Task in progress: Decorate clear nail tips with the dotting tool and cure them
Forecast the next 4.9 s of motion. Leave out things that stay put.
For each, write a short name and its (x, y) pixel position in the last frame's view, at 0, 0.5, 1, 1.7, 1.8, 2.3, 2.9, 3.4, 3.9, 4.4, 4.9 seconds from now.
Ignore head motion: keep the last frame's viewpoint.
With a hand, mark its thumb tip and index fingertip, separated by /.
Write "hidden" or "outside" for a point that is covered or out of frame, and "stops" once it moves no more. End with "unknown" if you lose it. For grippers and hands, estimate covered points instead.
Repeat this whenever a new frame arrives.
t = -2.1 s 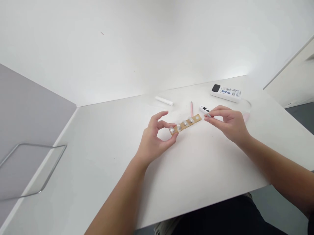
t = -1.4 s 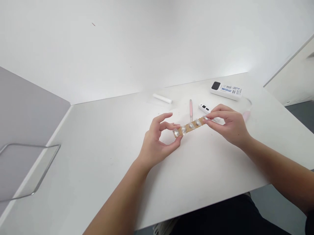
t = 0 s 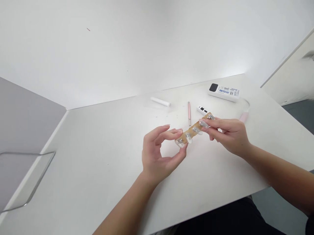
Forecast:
wooden nail tip holder strip: (195, 130) (196, 131) (185, 121) (171, 121) stops
white handheld UV lamp: (205, 112) (205, 112) (205, 112) (205, 112) (205, 112) (205, 112) (205, 112) (207, 115) (205, 106) (216, 110) (213, 114)
clear nail tip on metal peg: (211, 117) (213, 119) (196, 108) (176, 110) stops
clear nail tip on metal peg: (204, 124) (205, 127) (207, 125) (198, 132) (198, 132) (200, 134) (191, 138) (185, 137) stops
left hand: (184, 142)/(173, 128) (184, 144)/(175, 130) (177, 134)/(164, 122) (167, 131)/(160, 120) (167, 131)/(160, 119) (186, 140)/(185, 135) (193, 142)/(194, 143) (190, 138)/(186, 137) (189, 136)/(184, 135) (188, 136)/(184, 136) (189, 139)/(186, 137)
right hand: (204, 129)/(197, 124) (206, 129)/(200, 127) (207, 128)/(201, 130) (199, 133)/(197, 134) (198, 134)/(196, 134) (197, 139)/(199, 135) (195, 141)/(193, 143) (208, 121)/(211, 121) (208, 112)/(208, 108) (218, 107)/(223, 108) (218, 105)/(213, 111)

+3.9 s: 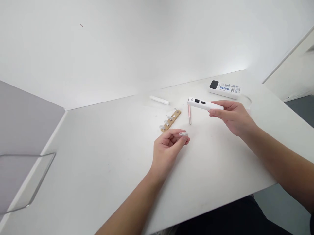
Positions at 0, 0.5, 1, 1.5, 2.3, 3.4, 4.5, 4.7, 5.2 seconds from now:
white handheld UV lamp: (206, 104) (217, 108) (214, 112) (215, 124) (213, 121) (210, 122) (220, 114) (222, 111) (216, 119)
clear nail tip on metal peg: (184, 134) (184, 133) (185, 134) (190, 137) (189, 135) (189, 136) (188, 134) (187, 133) (181, 129)
left hand: (190, 136)/(185, 134) (188, 136)/(184, 136) (190, 138)/(186, 136) (193, 140)/(190, 140) (190, 139)/(188, 137) (189, 139)/(188, 137) (189, 137)/(187, 137) (187, 136)/(186, 135) (185, 132)/(182, 130)
right hand: (208, 110)/(209, 106) (219, 104)/(224, 106) (219, 103)/(214, 109) (209, 127)/(208, 129) (207, 125)/(208, 129) (206, 128)/(207, 128) (212, 111)/(206, 112) (211, 113)/(212, 107) (210, 114)/(211, 112)

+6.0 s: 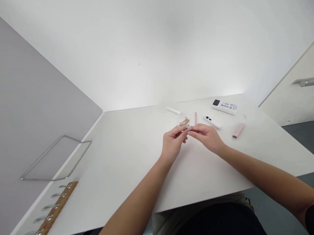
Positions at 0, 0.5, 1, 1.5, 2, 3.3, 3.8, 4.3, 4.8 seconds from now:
wooden nail tip holder strip: (184, 123) (184, 123) (184, 123) (184, 123) (182, 125) (188, 125) (190, 123) (194, 126) (252, 100)
clear nail tip on metal peg: (186, 118) (186, 118) (186, 118) (186, 118) (186, 118) (197, 118) (198, 117) (204, 120) (261, 102)
clear nail tip on metal peg: (189, 128) (185, 126) (186, 129) (195, 121) (195, 121) (193, 120) (193, 120) (197, 123) (256, 99)
left hand: (190, 129)/(190, 128) (186, 127)/(185, 124) (187, 129)/(183, 122) (180, 130)/(172, 113) (177, 132)/(171, 122) (183, 133)/(176, 123) (181, 131)/(172, 120) (185, 131)/(173, 118) (184, 131)/(175, 122)
right hand: (189, 132)/(185, 132) (183, 127)/(182, 125) (185, 130)/(185, 126) (190, 124)/(192, 122) (192, 125)/(195, 123) (194, 121)/(193, 122) (199, 125)/(197, 117) (204, 126)/(202, 122) (255, 103)/(257, 102)

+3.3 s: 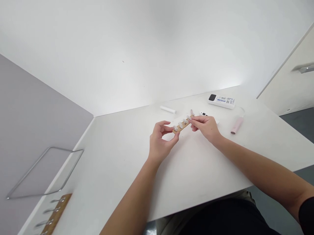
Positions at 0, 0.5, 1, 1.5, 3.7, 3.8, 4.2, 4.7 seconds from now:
wooden nail tip holder strip: (183, 125) (184, 124) (189, 126) (249, 93) (247, 97) stops
wooden nail tip holder strip: (56, 216) (56, 216) hidden hidden hidden (108, 184) (181, 142) (193, 128)
clear nail tip on metal peg: (191, 117) (193, 115) (199, 119) (260, 94) (254, 99) stops
clear nail tip on metal peg: (188, 118) (188, 119) (193, 122) (255, 91) (251, 96) stops
clear nail tip on metal peg: (57, 200) (57, 200) hidden hidden hidden (122, 161) (193, 133) (208, 127)
left hand: (178, 134)/(169, 124) (175, 132)/(165, 121) (180, 132)/(167, 118) (180, 131)/(170, 121) unknown
right hand: (188, 121)/(188, 121) (194, 124)/(192, 115) (200, 126)/(198, 121) (253, 95)/(256, 94) (265, 110)/(269, 103) (260, 111)/(262, 104) (199, 135)/(191, 126) (203, 126)/(203, 122)

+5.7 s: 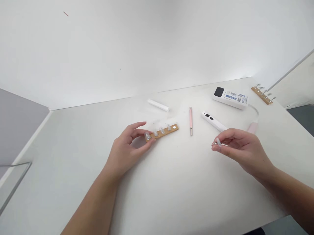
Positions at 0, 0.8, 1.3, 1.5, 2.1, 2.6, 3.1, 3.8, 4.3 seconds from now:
pink dotting tool: (191, 121) (191, 121) (191, 121) (191, 121) (191, 123) (192, 115) (233, 139) (213, 149) (204, 141)
clear nail tip on metal peg: (218, 142) (201, 154) (192, 156) (189, 155) (185, 150) (183, 150) (182, 149) (184, 149) (178, 146)
left hand: (154, 138)/(146, 124) (196, 163)/(199, 152) (194, 159)/(197, 159) (191, 157)/(194, 158) (189, 154)/(186, 151) (189, 155)/(185, 152) (188, 154)/(184, 150) (192, 153)/(184, 152) (186, 147)/(182, 147)
right hand: (210, 149)/(217, 147) (202, 158)/(201, 155) (195, 159)/(193, 159) (196, 159)/(190, 158) (200, 113)/(193, 116) (199, 107)/(205, 117) (221, 132)/(215, 135) (206, 148)/(202, 148) (200, 141)/(196, 141)

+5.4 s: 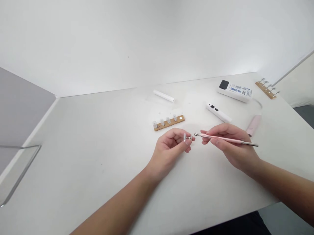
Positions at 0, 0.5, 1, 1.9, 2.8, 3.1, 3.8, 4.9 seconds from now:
pink dotting tool: (226, 140) (229, 145) (225, 148) (224, 147) (224, 148) (224, 146) (223, 148) (223, 149)
clear nail tip on metal peg: (186, 137) (190, 143) stops
left hand: (194, 140)/(189, 140) (197, 145)/(194, 145) stops
right hand: (211, 139)/(211, 136) (210, 145)/(210, 140) (207, 150)/(204, 145) (207, 149)/(202, 144) (207, 150)/(201, 145) (206, 148)/(202, 146) (207, 151)/(202, 148) (207, 152)/(200, 149)

